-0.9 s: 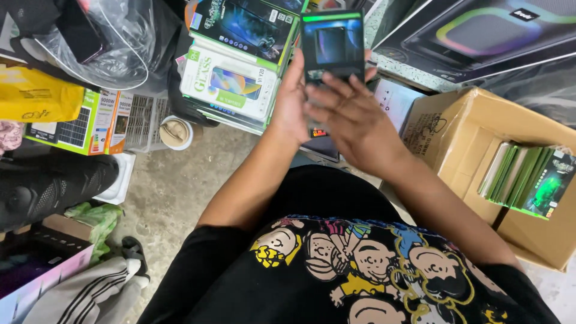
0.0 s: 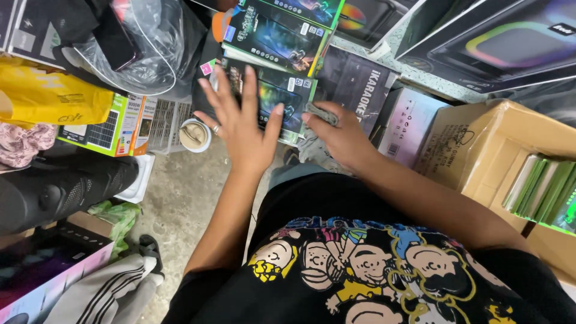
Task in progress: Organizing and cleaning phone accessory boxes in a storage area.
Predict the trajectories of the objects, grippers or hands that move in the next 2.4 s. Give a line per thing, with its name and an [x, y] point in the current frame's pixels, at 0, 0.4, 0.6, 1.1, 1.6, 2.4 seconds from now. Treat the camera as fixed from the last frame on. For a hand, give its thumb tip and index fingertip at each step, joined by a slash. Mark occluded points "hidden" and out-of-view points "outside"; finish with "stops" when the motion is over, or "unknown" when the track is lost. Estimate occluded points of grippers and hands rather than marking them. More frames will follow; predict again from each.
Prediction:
dark screen protector pack with green edge: [268, 99] [267, 100] [265, 99] [227, 73] stops
grey cleaning cloth: [317, 128] [315, 128] [324, 131] [437, 151] [555, 195] [540, 193]
dark screen protector pack with green edge: [568, 209] [568, 209] [568, 209] [568, 209] [574, 169] [565, 167]
left hand: [278, 104]/[242, 67] [291, 110]/[270, 77] [289, 109]/[269, 77] [346, 104]/[333, 69] [501, 170]/[514, 151] [549, 178]/[532, 172]
right hand: [305, 117]/[309, 109] [307, 121]/[313, 118] [318, 124]/[323, 119] [437, 144]/[438, 128] [550, 181]/[549, 184] [537, 191]/[545, 195]

